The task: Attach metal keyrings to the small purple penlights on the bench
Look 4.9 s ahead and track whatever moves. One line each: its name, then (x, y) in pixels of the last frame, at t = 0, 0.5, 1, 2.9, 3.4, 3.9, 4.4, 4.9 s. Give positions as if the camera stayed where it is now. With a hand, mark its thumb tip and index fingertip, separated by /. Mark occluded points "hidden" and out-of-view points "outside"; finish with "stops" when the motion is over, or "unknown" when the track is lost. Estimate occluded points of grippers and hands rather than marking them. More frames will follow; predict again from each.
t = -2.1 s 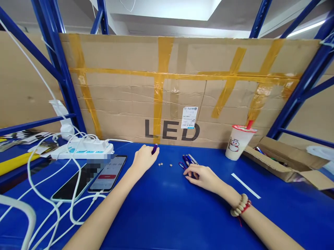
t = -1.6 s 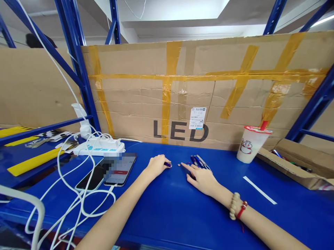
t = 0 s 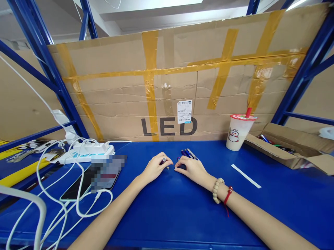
purple penlight: (163, 161) (166, 167) (168, 167) hidden hidden hidden (173, 159) (158, 149)
silver button battery: (175, 167) (174, 160) hidden hidden hidden hidden hidden hidden
left hand: (172, 160)/(173, 165) (177, 172)/(170, 173) (178, 170)/(175, 173) unknown
right hand: (176, 168)/(176, 168) (176, 162)/(174, 161) (175, 168)/(171, 167) (197, 158)/(195, 154) (195, 149)/(194, 144) (180, 163)/(173, 158) (176, 166)/(173, 150) (170, 172)/(166, 168)

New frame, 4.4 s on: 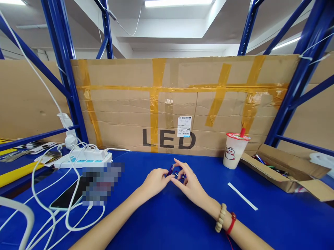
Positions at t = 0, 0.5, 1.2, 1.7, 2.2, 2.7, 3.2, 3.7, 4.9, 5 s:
purple penlight: (171, 171) (157, 160) (161, 174) (164, 177) (165, 180) (156, 164) (152, 167) (164, 175) (165, 178) (165, 180)
silver button battery: hidden hidden (169, 183) (169, 174) hidden hidden hidden hidden hidden hidden
left hand: (172, 173)/(168, 181) (160, 160)/(162, 160) (168, 173)/(163, 176) (166, 179)/(164, 184) (167, 181)/(166, 187) (160, 173)/(159, 169) (153, 174)/(154, 171) (171, 185)/(166, 178) (171, 180)/(163, 184) (171, 181)/(165, 186)
right hand: (174, 178)/(172, 162) (168, 184)/(163, 180) (169, 182)/(172, 182) (172, 175)/(168, 175) (168, 180)/(167, 181) (170, 178)/(169, 174) (192, 158)/(191, 156) (181, 171)/(178, 171) (173, 176)/(170, 174) (173, 178)/(168, 175)

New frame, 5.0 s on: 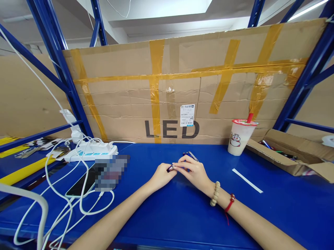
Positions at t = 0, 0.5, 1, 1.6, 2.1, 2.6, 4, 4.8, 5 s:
purple penlight: (170, 169) (167, 164) (166, 164) (169, 161) (174, 163) (174, 164) stops
small metal end cap: hidden hidden hidden hidden (183, 156) (181, 161) stops
left hand: (176, 170)/(170, 175) (175, 165)/(167, 169) (176, 162)/(167, 168) (175, 158)/(174, 167) (178, 162)/(179, 165) (179, 164)/(180, 165) (178, 165)/(181, 165) stops
right hand: (177, 167)/(173, 165) (184, 158)/(184, 158) (186, 162)/(187, 161) (195, 145)/(190, 144) (184, 154)/(181, 152) (182, 160)/(181, 161) (181, 164)/(181, 163) (179, 165)/(183, 175) (174, 170)/(178, 182)

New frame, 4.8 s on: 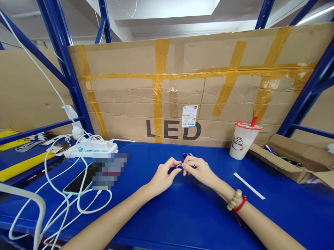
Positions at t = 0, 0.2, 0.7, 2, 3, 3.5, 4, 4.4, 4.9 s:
small metal end cap: (182, 164) (181, 163) (180, 162) (181, 164) (180, 165) (180, 167) (182, 172) (180, 166) (180, 168)
left hand: (180, 169)/(180, 169) (180, 169)/(181, 168) (180, 165)/(180, 164) (179, 166)/(183, 166) (179, 169)/(181, 168) (178, 167)/(182, 169) (180, 173)/(182, 176) (178, 169)/(182, 168) (178, 168)/(183, 170)
right hand: (180, 166)/(183, 176) (174, 171)/(178, 183) (182, 162)/(181, 162) (181, 166)/(181, 163) (180, 164)/(181, 169) (182, 168)/(181, 165) (181, 172)/(184, 172) (180, 167)/(182, 172) (181, 168)/(181, 167)

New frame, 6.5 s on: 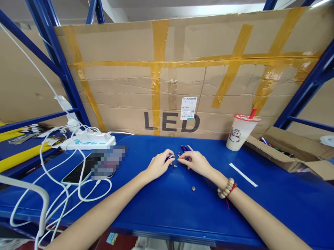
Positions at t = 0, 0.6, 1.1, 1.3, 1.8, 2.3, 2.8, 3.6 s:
small metal end cap: (175, 166) (175, 166) (175, 166) (175, 166) (175, 166) (175, 166) (175, 166) (176, 159)
left hand: (174, 158)/(175, 157) (175, 159)/(174, 160) (177, 161)/(178, 160) (177, 160)/(177, 160) (177, 163)/(174, 166) (172, 157)/(171, 159) (173, 158)/(171, 159) (175, 160)/(174, 162)
right hand: (178, 160)/(180, 162) (190, 187)/(187, 183) (183, 170)/(182, 171) (185, 161)/(184, 164) (176, 161)/(175, 162) (175, 169)/(175, 163) (176, 167)/(175, 166) (176, 161)/(175, 159)

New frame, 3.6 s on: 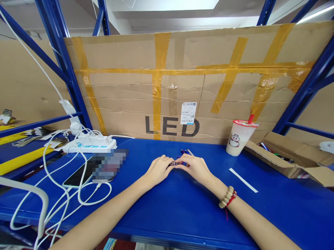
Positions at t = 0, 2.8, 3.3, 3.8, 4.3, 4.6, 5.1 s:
small metal end cap: (176, 163) (182, 171) (179, 168) (176, 167) hidden hidden hidden
left hand: (176, 164)/(174, 167) (183, 194)/(185, 191) (172, 166)/(173, 163) (175, 162)/(175, 161) (176, 165)/(179, 165) stops
right hand: (176, 165)/(175, 163) (190, 165)/(185, 161) (177, 166)/(175, 165) (178, 166)/(178, 166) (176, 163)/(175, 162) (179, 161)/(178, 162) (179, 161)/(177, 162)

